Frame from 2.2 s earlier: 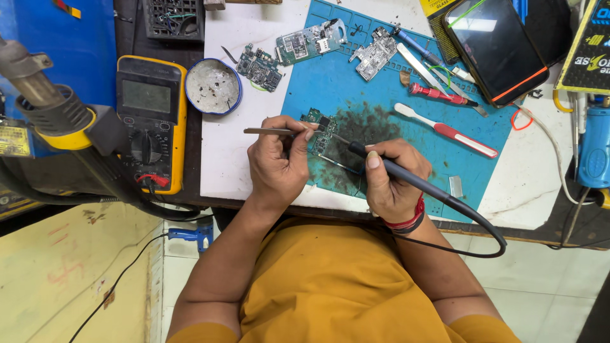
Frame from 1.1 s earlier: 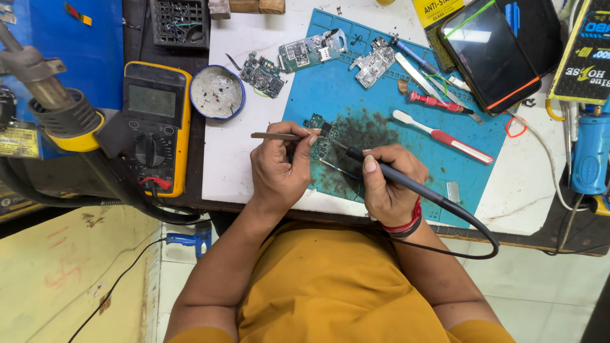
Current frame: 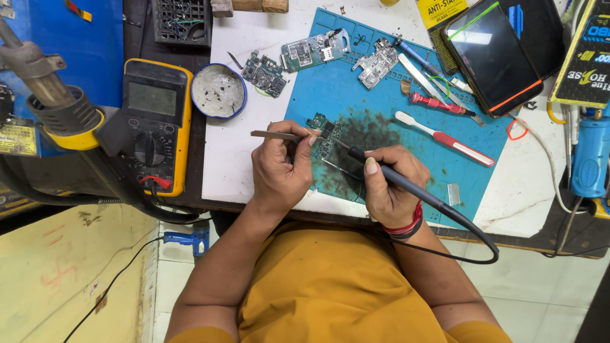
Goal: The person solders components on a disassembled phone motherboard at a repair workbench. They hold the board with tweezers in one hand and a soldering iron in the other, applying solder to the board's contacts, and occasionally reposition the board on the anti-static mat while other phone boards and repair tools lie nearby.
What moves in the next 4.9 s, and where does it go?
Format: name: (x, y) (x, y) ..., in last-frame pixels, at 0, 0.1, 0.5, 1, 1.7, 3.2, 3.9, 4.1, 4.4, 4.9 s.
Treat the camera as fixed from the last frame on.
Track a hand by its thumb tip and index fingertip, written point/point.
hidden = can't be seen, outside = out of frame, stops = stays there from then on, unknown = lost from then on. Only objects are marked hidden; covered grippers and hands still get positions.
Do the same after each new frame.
dark gray soldering iron: (396, 177) (397, 177) (396, 176) (391, 185) (391, 188) (388, 201) stops
right hand: (369, 158)/(371, 156) (371, 158)/(373, 155) (371, 156)/(372, 155) (375, 162)/(382, 142) (370, 169)/(377, 162) (360, 172)/(368, 172) stops

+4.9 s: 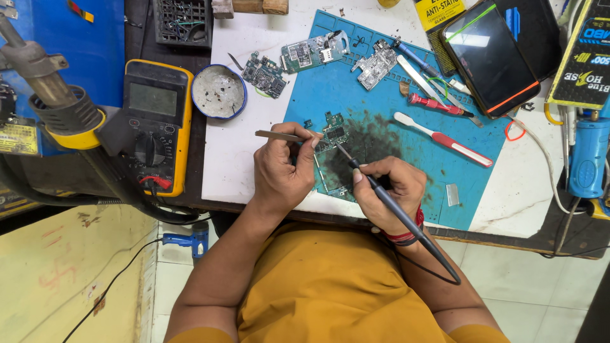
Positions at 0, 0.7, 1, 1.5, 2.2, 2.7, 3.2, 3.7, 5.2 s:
dark gray soldering iron: (387, 200) (386, 200) (386, 200) (387, 199) (378, 186) (363, 191) (394, 199) (394, 200) (401, 199)
right hand: (359, 170)/(365, 170) (358, 170)/(364, 170) (359, 170)/(365, 170) (359, 168)/(366, 169) (354, 161)/(359, 142) (344, 165)/(349, 148) (366, 169)/(370, 166) (361, 172)/(364, 168) (364, 174)/(371, 171)

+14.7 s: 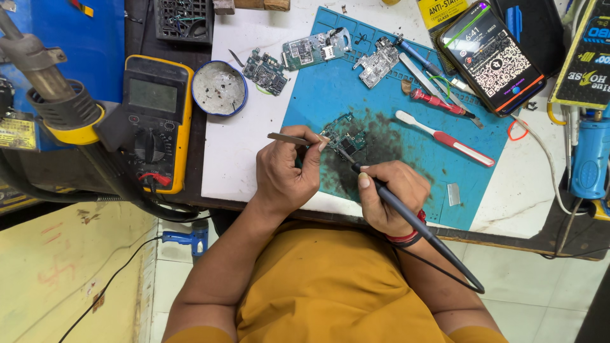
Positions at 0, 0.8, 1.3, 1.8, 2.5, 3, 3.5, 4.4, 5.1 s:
dark gray soldering iron: (392, 199) (397, 197) (398, 197) (396, 199) (365, 187) (373, 178) (389, 203) stops
right hand: (363, 170)/(367, 171) (366, 169)/(370, 171) (367, 169)/(372, 172) (366, 170)/(370, 172) (352, 163)/(351, 147) (355, 160)/(373, 135) (366, 175)/(371, 177) stops

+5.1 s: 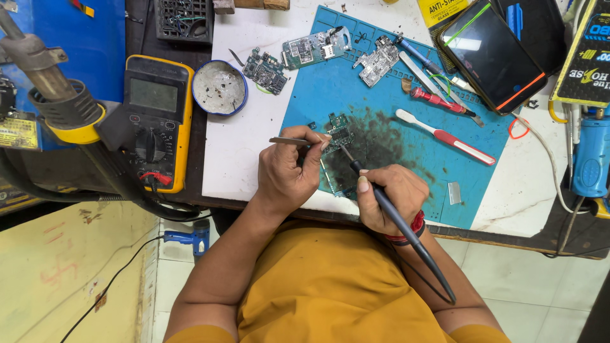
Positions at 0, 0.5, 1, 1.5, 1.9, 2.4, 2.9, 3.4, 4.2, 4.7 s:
dark gray soldering iron: (387, 205) (386, 204) (386, 205) (389, 200) (396, 203) (391, 204) (390, 202) (390, 203) (394, 203) (543, 340)
metal tweezers: (299, 142) (300, 141) (299, 142) (299, 143) (299, 143) (300, 144) (300, 143) (300, 143) (299, 141) (288, 131)
left hand: (324, 140)/(314, 138) (324, 139)/(313, 137) (323, 140)/(313, 138) (324, 141)/(313, 138) (323, 140)/(314, 138) (324, 140)/(315, 137) (324, 140)/(315, 137) (324, 140)/(315, 137) (323, 140)/(313, 137) (315, 130)/(304, 125)
right hand: (364, 174)/(368, 176) (363, 174)/(367, 174) (361, 175)/(367, 174) (370, 175)/(380, 166) (370, 175)/(373, 172) (366, 173)/(370, 174) (365, 172)/(369, 173) (365, 174)/(369, 173) (371, 175)/(373, 178) (504, 318)/(584, 311)

